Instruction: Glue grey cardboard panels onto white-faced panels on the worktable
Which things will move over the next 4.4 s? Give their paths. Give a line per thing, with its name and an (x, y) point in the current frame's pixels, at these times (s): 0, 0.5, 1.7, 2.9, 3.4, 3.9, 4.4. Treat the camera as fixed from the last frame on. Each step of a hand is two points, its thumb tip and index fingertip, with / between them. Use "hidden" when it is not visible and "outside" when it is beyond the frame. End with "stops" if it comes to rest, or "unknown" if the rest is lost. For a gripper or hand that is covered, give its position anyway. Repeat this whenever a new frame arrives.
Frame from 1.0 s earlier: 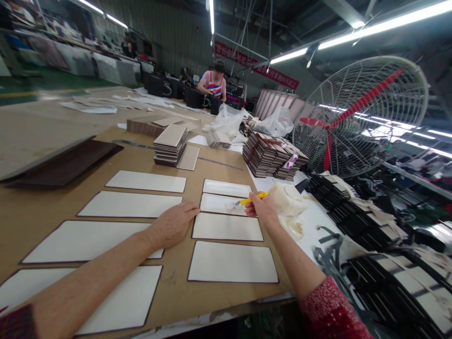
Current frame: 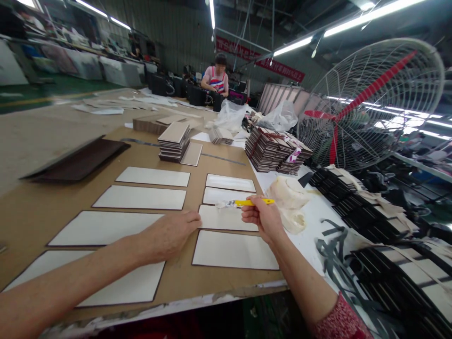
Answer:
yellow-handled glue brush: (245, 202) (229, 205) (243, 209) (289, 221) (242, 234) (231, 239) (267, 243)
left hand: (187, 228)/(202, 226) (184, 236)/(201, 227) (181, 237)/(198, 229) (181, 234)/(198, 229) (172, 281)/(200, 263) (172, 286)/(199, 268) (172, 284)/(198, 270)
right hand: (251, 197)/(248, 198) (231, 198)/(230, 202) (249, 202)/(248, 205) (292, 215)/(290, 218) (249, 224)/(246, 230) (235, 229)/(234, 237) (270, 232)/(270, 242)

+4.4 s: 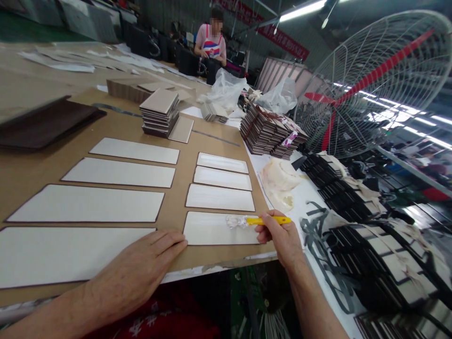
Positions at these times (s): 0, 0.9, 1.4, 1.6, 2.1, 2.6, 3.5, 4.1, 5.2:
yellow-handled glue brush: (258, 221) (242, 226) (235, 232) (255, 234) (293, 241) (254, 180) (115, 124) (141, 132) (133, 128)
left hand: (161, 258)/(189, 245) (164, 259)/(185, 248) (165, 260)/(185, 249) (165, 258)/(185, 248) (164, 258)/(184, 250) (111, 174)/(132, 171) (76, 159)/(97, 155) stops
right hand: (262, 211)/(261, 220) (253, 216)/(248, 222) (240, 222)/(238, 231) (260, 224)/(257, 232) (296, 230)/(294, 237) (259, 173)/(258, 176) (116, 119)/(117, 121) (140, 126)/(141, 129) (135, 120)/(133, 124)

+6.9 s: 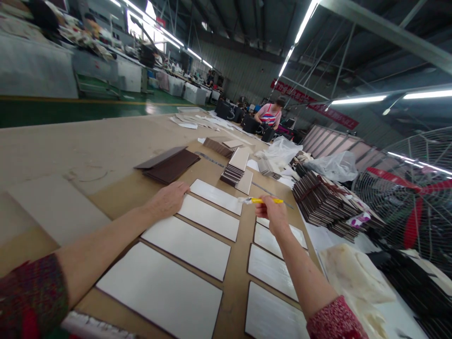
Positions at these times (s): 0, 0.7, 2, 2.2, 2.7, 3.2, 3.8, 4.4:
yellow-handled glue brush: (260, 201) (209, 196) (259, 223) (246, 212) (203, 206) (234, 220) (283, 233) (294, 219)
left hand: (182, 195)/(189, 193) (166, 216)/(179, 214) (164, 218)/(177, 215) (163, 217)/(175, 215) (163, 216)/(173, 215) (162, 217)/(172, 216) (163, 216)/(172, 213) (246, 224)/(258, 229)
right hand: (261, 197)/(259, 199) (212, 192)/(209, 194) (260, 219)/(260, 222) (249, 208)/(245, 208) (203, 200)/(201, 204) (235, 216)/(232, 219) (286, 228)/(283, 229) (297, 216)/(293, 216)

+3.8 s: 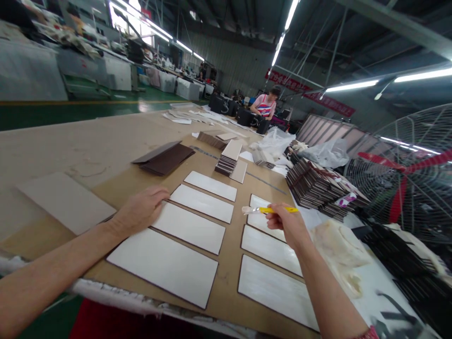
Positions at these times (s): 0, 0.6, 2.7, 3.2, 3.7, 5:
yellow-handled glue brush: (268, 210) (282, 200) hidden (304, 216) (319, 212) (234, 199)
left hand: (160, 203)/(168, 200) (238, 207)/(250, 211) (244, 205)/(252, 211) (244, 205)/(252, 211) (239, 190)/(252, 191) (154, 205)/(172, 194)
right hand: (271, 205)/(269, 207) (284, 197)/(281, 197) unknown

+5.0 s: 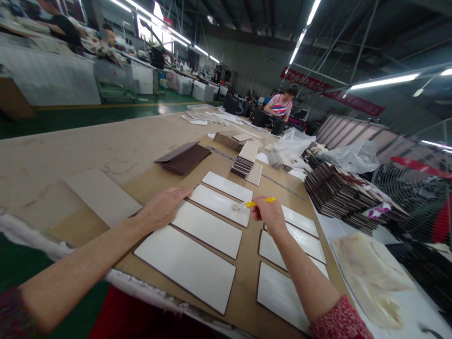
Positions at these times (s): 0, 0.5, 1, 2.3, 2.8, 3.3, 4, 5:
yellow-handled glue brush: (253, 203) (271, 205) (226, 197) (235, 223) (260, 233) (197, 210) (224, 227) (240, 233)
left hand: (175, 203)/(192, 194) (177, 203)/(193, 194) (169, 207)/(188, 195) (159, 220)/(175, 204) (158, 219)/(175, 203) (154, 218)/(170, 200) (155, 218)/(171, 200) (156, 220)/(174, 201)
right hand: (255, 199)/(252, 202) (271, 200)/(268, 203) (227, 189)/(226, 195) (236, 212)/(234, 222) (259, 222)/(258, 231) (199, 200)/(195, 207) (225, 217)/(222, 228) (234, 224)/(234, 238)

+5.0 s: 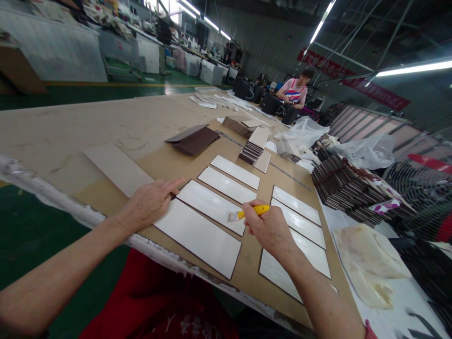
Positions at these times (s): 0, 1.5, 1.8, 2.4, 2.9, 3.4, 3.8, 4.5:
yellow-handled glue brush: (249, 212) (217, 182) (218, 188) (270, 216) (232, 213) (201, 212) (197, 215) (243, 240)
left hand: (169, 195)/(185, 179) (168, 195)/(183, 180) (168, 195)/(183, 180) (169, 195)/(184, 181) (160, 223)/(171, 214) (155, 235)/(159, 230) (154, 235)/(155, 233) (155, 238)/(155, 234)
right hand: (244, 204)/(243, 216) (218, 174)/(214, 183) (219, 181)/(217, 189) (269, 208)/(266, 216) (234, 205)/(231, 210) (206, 203)/(200, 211) (198, 212)/(192, 215) (245, 238)/(242, 246)

